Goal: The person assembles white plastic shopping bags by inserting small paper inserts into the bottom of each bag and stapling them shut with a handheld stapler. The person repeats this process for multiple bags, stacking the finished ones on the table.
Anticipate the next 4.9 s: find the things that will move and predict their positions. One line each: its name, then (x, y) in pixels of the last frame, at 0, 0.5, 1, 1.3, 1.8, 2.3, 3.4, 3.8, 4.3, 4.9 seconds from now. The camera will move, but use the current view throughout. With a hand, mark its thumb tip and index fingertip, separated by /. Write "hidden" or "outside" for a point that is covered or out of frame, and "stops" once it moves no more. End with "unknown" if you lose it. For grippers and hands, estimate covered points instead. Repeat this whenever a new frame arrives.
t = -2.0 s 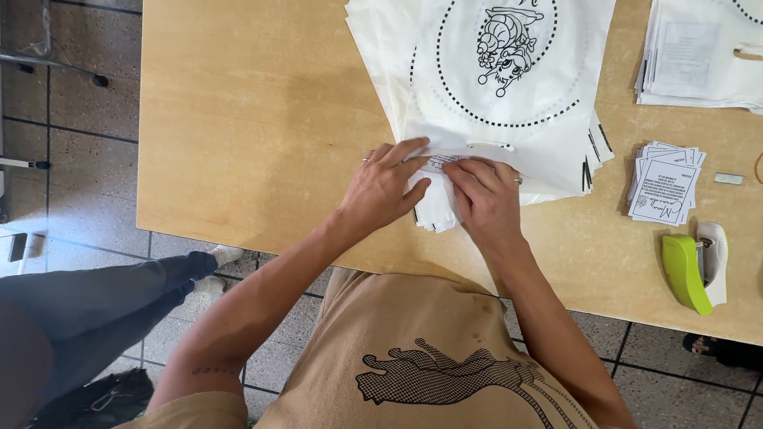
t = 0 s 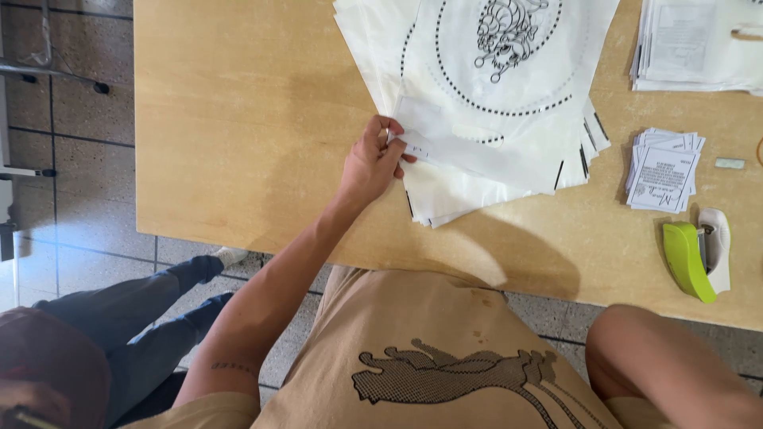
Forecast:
green and white stapler: (696, 256) (696, 256) (696, 256) (689, 247) (615, 266) (466, 220) (456, 222) (541, 249) (563, 247) (569, 245)
white printed plastic bag: (503, 60) (507, 58) (499, 65) (501, 61) (500, 62) (500, 62) (497, 89) (461, 54) (385, 60) (380, 73)
small paper insert: (420, 133) (420, 134) (423, 142) (431, 143) (435, 146) (443, 153) (434, 176) (356, 93) (270, 31) (274, 104)
left hand: (397, 144)/(398, 133) (400, 147)/(401, 135) (404, 152)/(400, 148) (423, 144)/(408, 152) (429, 150)/(416, 155) (438, 167)/(431, 159) (447, 162)/(420, 140) (380, 118)/(352, 105) (316, 48)/(323, 25) (344, 132)/(357, 92)

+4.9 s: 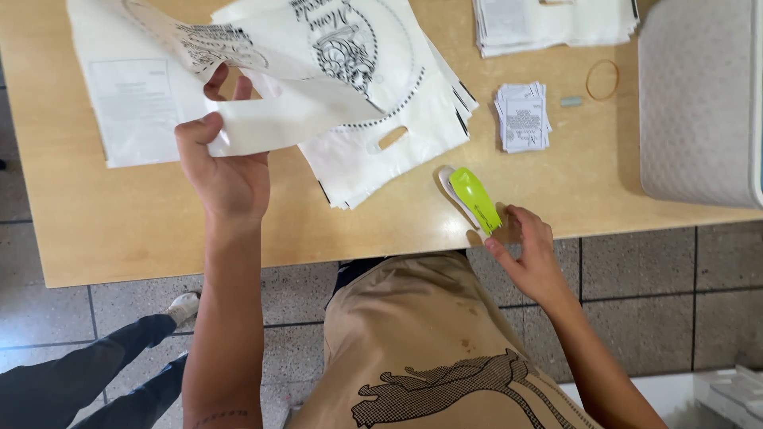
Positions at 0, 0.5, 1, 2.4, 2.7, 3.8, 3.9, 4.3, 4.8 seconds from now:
white printed plastic bag: (232, 66) (338, 18) hidden outside outside outside outside outside outside
small paper insert: (134, 105) (252, 13) hidden (483, 18) (478, 13) (484, 17) (486, 15) (504, 9) (504, 9)
strip of staples: (571, 101) (571, 101) (571, 101) (571, 101) (571, 101) (571, 101) (571, 101) (571, 101) (549, 102)
left hand: (211, 121)/(220, 88) (355, 57)/(348, 45) unknown
right hand: (489, 246)/(507, 211) (530, 272)/(525, 254) (573, 287)/(568, 283) (616, 268)/(606, 267) (626, 262)/(614, 262) (601, 250)/(591, 256) (595, 253)/(586, 255) (576, 284)/(558, 281) (557, 123)/(551, 105)

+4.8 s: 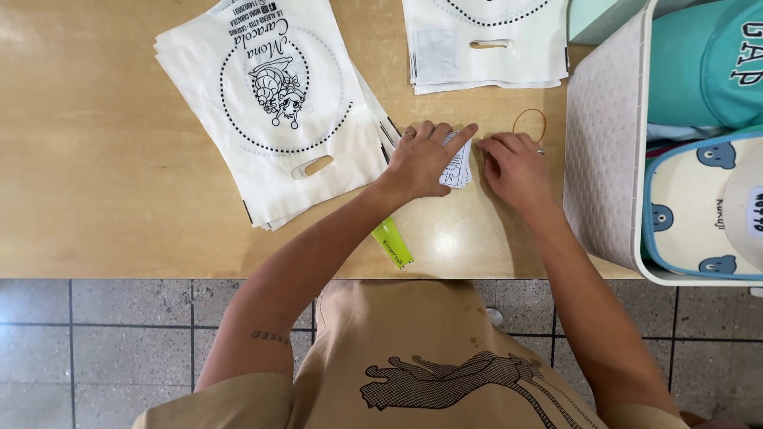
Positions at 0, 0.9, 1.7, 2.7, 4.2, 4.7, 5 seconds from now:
stack of paper inserts: (453, 161) (459, 177) (468, 194) (484, 192) (486, 207) stops
strip of staples: (483, 143) (537, 184) stops
left hand: (445, 191)/(472, 126) (449, 206)/(477, 145) (445, 214)/(472, 162) (465, 218)/(514, 159) (485, 253)/(511, 159) (476, 240)/(508, 169) (480, 242)/(516, 167)
right hand: (491, 164)/(484, 146) (473, 196)/(475, 190) (485, 195)/(482, 189) (485, 203)/(481, 185) (476, 200)/(461, 182) (503, 204)/(468, 179) (489, 205)/(470, 191)

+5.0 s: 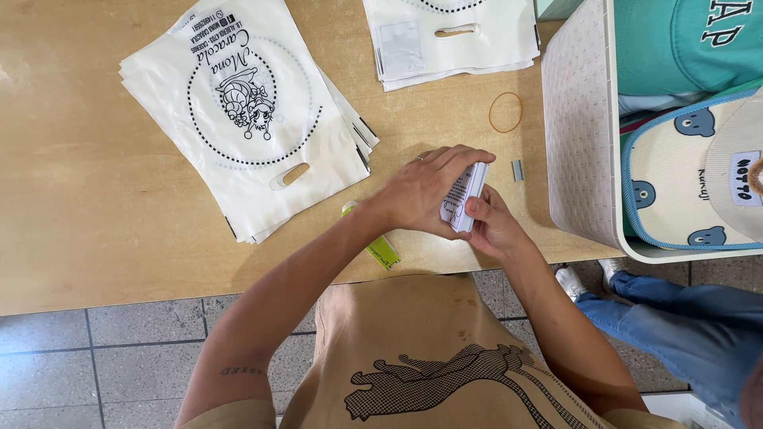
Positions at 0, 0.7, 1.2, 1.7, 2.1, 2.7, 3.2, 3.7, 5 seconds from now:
green and white stapler: (377, 244) (377, 244) (377, 244) (377, 244) (377, 244) (377, 244) (377, 244) (377, 244) (427, 249)
stack of paper inserts: (465, 197) (467, 201) (462, 202) (463, 205) (461, 205) (457, 180) (442, 173) stops
left hand: (463, 237)/(491, 157) (459, 236)/(488, 166) (459, 240)/(486, 168) (458, 250)/(486, 172) (458, 248)/(486, 170) (442, 208)/(458, 156) (446, 213)/(465, 130) (290, 223)/(277, 197) (351, 198)/(351, 188)
right hand: (469, 199)/(450, 185) (464, 198)/(447, 180) (473, 198)/(450, 182) (478, 201)/(450, 189) (479, 202)/(448, 187) (490, 206)/(509, 183) (474, 158)/(496, 132) (483, 173)/(508, 150) (424, 267)/(437, 256)

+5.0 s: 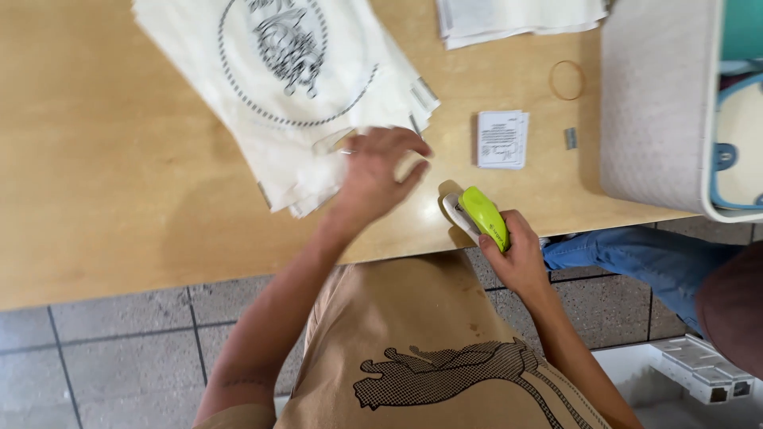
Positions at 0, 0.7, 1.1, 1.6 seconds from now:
green and white stapler: (478, 218) (525, 218) (514, 203) (492, 197)
small paper insert: (500, 139) (501, 138) (497, 147) (395, 189)
left hand: (422, 163)/(424, 153) (488, 158)/(485, 157) (491, 161)/(485, 164) (391, 222)/(393, 213)
right hand: (483, 235)/(493, 224) (534, 232)/(542, 221) (527, 218)/(532, 202) (498, 217)/(505, 205)

